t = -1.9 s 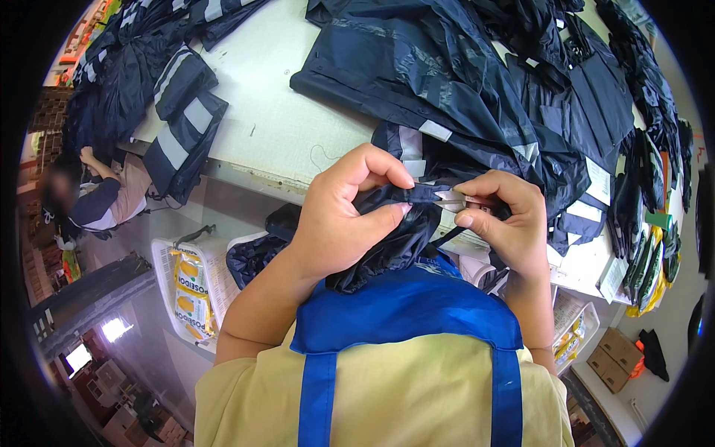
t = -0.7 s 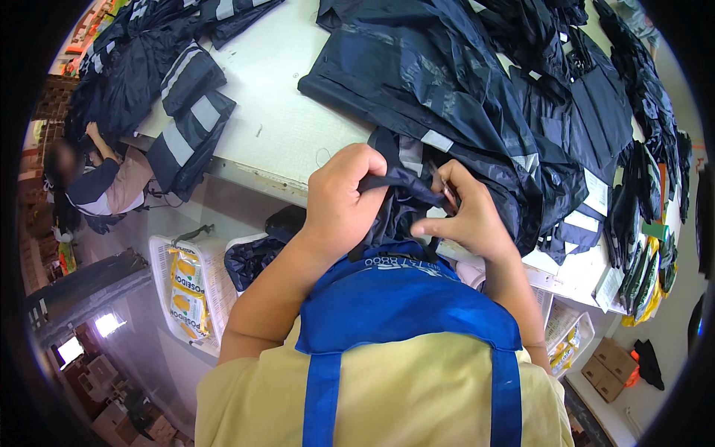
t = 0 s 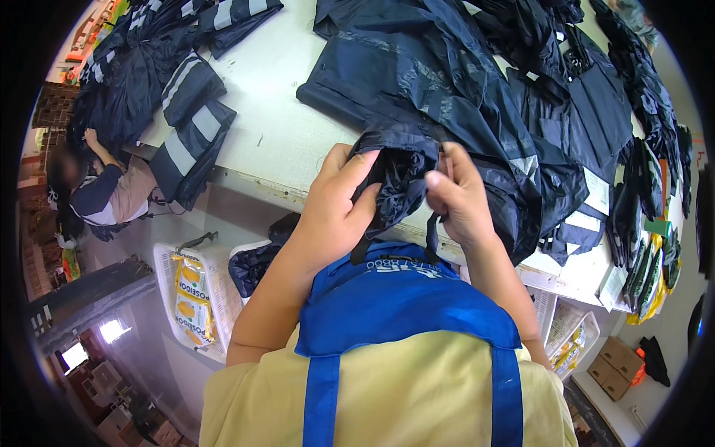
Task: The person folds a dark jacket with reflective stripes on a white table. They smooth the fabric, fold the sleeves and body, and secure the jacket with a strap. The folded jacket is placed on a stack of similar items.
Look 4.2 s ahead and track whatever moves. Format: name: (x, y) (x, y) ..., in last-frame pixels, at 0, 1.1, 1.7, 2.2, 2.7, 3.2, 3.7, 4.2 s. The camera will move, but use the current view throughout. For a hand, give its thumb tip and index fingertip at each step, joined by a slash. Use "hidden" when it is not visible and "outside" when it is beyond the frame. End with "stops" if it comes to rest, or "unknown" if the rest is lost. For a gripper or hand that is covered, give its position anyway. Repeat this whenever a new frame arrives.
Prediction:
dark jacket with reflective stripes: (430, 106) (446, 142) (414, 148) (431, 135) (419, 143) (408, 135) (398, 123) (376, 128)
metal thread snips: (444, 160) hidden hidden (508, 111) (505, 133) hidden hidden hidden
long dark fabric strap: (432, 235) (497, 227) (509, 251) (505, 216) (499, 224) hidden hidden hidden
left hand: (378, 192)/(383, 148) (351, 165)/(351, 156) (365, 151)/(354, 154) (430, 65)/(404, 20) (366, 126)/(350, 110) (341, 169)/(315, 124) (288, 119)/(265, 80) (389, 87)/(384, 78)
right hand: (424, 175)/(431, 161) (579, 144)/(575, 149) (526, 186)/(539, 187) (501, 115)/(503, 121) (500, 144)/(505, 150) (500, 169)/(500, 165) (496, 154)/(509, 147) (399, 204)/(401, 180)

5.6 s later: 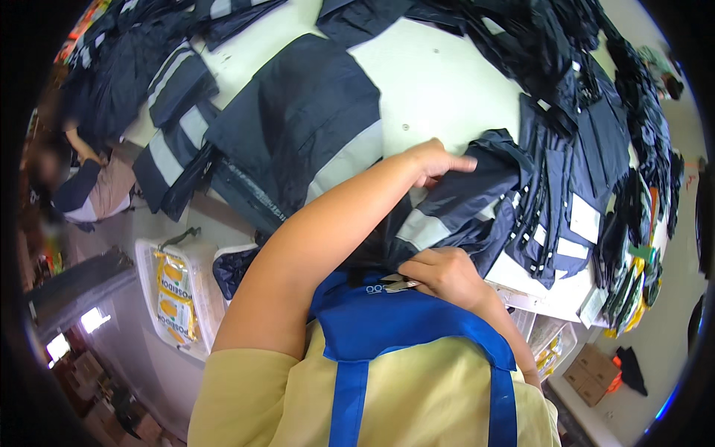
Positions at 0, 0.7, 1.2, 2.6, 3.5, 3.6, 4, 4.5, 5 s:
dark jacket with reflective stripes: (330, 156) (364, 171) (367, 189) (399, 214) (403, 210) (392, 202) (392, 209) (392, 210) (385, 210)
metal thread snips: (402, 283) hidden hidden (525, 272) (554, 243) (563, 237) (579, 240) (595, 222) (572, 220)
left hand: (476, 168)/(455, 160) (471, 223)/(486, 219) (489, 240)/(506, 198) (485, 271)/(514, 245) (505, 275)/(532, 260) (505, 300)/(533, 281) (499, 262)/(527, 220) (496, 287)/(522, 262) (508, 251)/(510, 231)
right hand: (416, 283)/(406, 271) (554, 190)/(551, 203) (523, 245)/(516, 221) (529, 283)/(545, 269) (520, 247)/(538, 239) (531, 237)/(546, 235) (546, 233)/(547, 239) (566, 209)/(568, 221) (556, 232)/(542, 213)

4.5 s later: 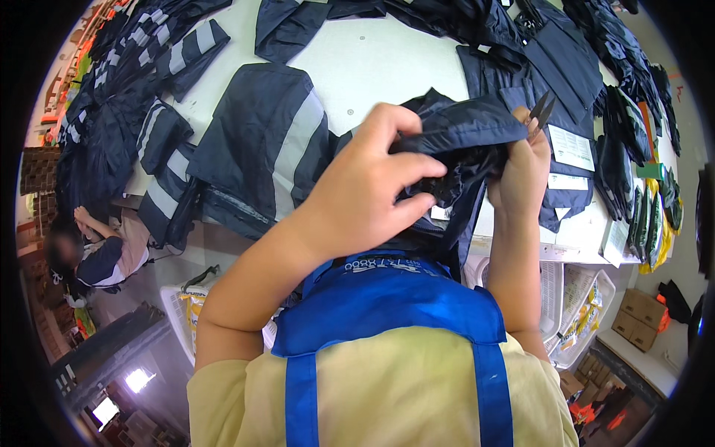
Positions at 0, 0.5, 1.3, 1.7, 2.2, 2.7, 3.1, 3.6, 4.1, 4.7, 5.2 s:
dark jacket with reflective stripes: (302, 168) (291, 167) (292, 170) (293, 168) (297, 165) (299, 165) (302, 167) (302, 166) (372, 182) (338, 223) (310, 180)
metal thread snips: (537, 118) (499, 121) (499, 157) (533, 164) (508, 198) (457, 256) (497, 210) (520, 204) (557, 162) (540, 166) (540, 166)
long dark fabric strap: hidden hidden hidden hidden hidden (453, 273) (474, 247) (480, 238) (501, 210) (479, 228) hidden
left hand: (429, 214)/(445, 177) (421, 170)/(419, 152) (432, 200)/(441, 150) (424, 195)/(437, 157) (438, 202)/(444, 183) (445, 209)/(465, 184) (448, 212)/(469, 183) (445, 218)/(469, 184) (374, 145)/(371, 127) (397, 136)/(423, 97) (234, 161)/(204, 155)
right hand: (497, 118)/(504, 129) (484, 140)/(464, 129) (467, 181)/(472, 155) (501, 196)/(514, 149) (479, 202)/(484, 190) (454, 240)/(455, 219) (499, 224)/(515, 194) (509, 210)/(530, 180) (548, 131)/(561, 135) (469, 108)/(473, 106) (463, 173)/(455, 160)

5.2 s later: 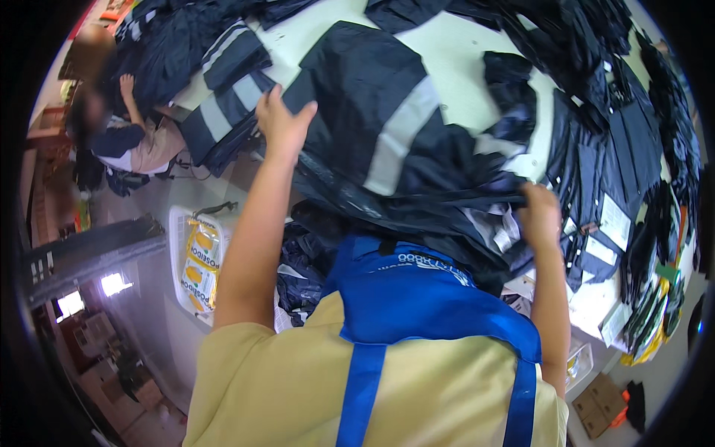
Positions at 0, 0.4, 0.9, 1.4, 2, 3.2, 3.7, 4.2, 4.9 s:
dark jacket with reflective stripes: (391, 156) (425, 149) (394, 147) (397, 150) (379, 149) (372, 144) (437, 136) (492, 171) (484, 186)
metal thread snips: (588, 228) (588, 228) (588, 228) (588, 228) (588, 228) (588, 228) (588, 228) (594, 243) (520, 162)
left hand: (315, 107)/(283, 89) (352, 156)/(340, 153) (348, 147)/(342, 133) (320, 158)/(319, 153) (281, 126)/(278, 125) (355, 165)/(346, 154) (386, 132)/(376, 126) (481, 132)/(473, 129) (493, 172)/(495, 156)
right hand: (527, 206)/(526, 192) (564, 197)/(570, 178) (360, 136)/(346, 111) (360, 140)/(357, 138) (368, 149)/(370, 145) (368, 117)/(379, 115) (507, 131)/(522, 103) (601, 231)/(603, 231) (527, 180)/(540, 147)

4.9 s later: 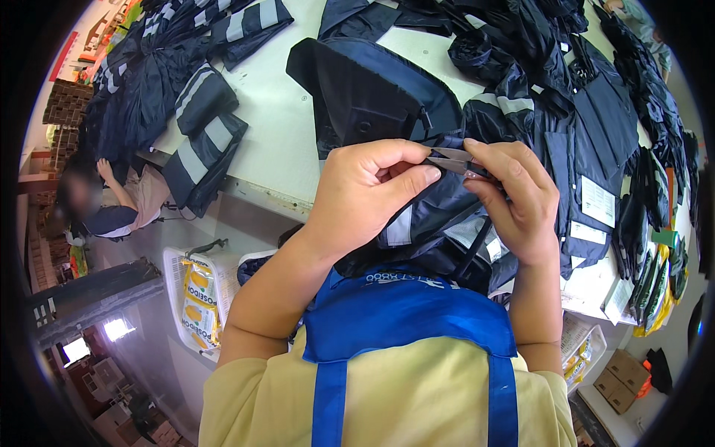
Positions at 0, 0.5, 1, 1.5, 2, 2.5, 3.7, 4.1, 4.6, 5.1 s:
dark jacket with reflective stripes: (425, 196) (425, 206) (423, 208) (411, 188) (404, 176) (427, 172) (435, 197) (413, 171) (387, 178) (381, 164)
metal thread snips: (460, 164) (473, 159) (460, 172) (478, 187) (487, 222) (486, 193) (582, 203) (665, 239) hidden hidden
long dark fabric strap: (478, 244) (469, 241) (470, 245) (466, 246) (465, 256) (473, 241) (531, 299) (568, 263) (594, 233) (594, 233)
left hand: (431, 180)/(431, 165) (432, 187)/(429, 177) (425, 190)/(425, 179) (383, 149)/(410, 117) (364, 154)/(377, 146) (389, 202)/(393, 185) (408, 178)/(410, 173) outside (242, 15)/(239, 25) (262, 7)/(262, 14)
right hand: (470, 181)/(472, 146) (464, 184)/(484, 130) (458, 184)/(470, 158) (458, 194)/(464, 176) (473, 218)/(477, 205) (478, 186)/(484, 170) (595, 275)/(604, 268) (675, 217)/(678, 220) (493, 301)/(493, 288) (581, 254)/(591, 233)

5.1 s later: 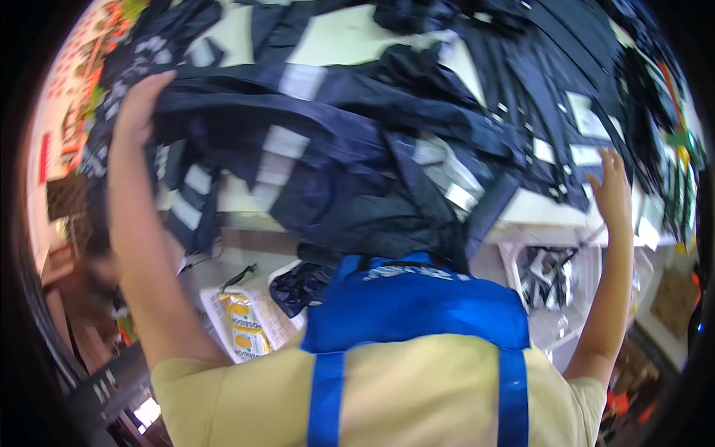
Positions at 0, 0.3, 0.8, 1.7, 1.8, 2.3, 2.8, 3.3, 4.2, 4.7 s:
dark jacket with reflective stripes: (335, 156) (285, 180) (302, 184) (380, 162) (383, 163) (400, 151) (377, 156) (355, 175) (331, 163) (336, 169)
left hand: (166, 75)/(171, 79) (176, 92)/(183, 83) (145, 78)/(157, 82) (240, 160)/(226, 166) (286, 156)/(275, 160) (413, 169)/(410, 163) (407, 170)/(399, 164) (249, 183)/(247, 179) (248, 176)/(251, 170) (236, 181)/(234, 165)
right hand: (590, 180)/(594, 153) (286, 136)/(283, 115) (277, 122)/(300, 138) (498, 193)/(514, 177) (482, 199)/(494, 176) (498, 184)/(502, 181) (500, 183)/(505, 180) (350, 169)/(352, 161) (342, 171)/(348, 165) (478, 47)/(488, 47)

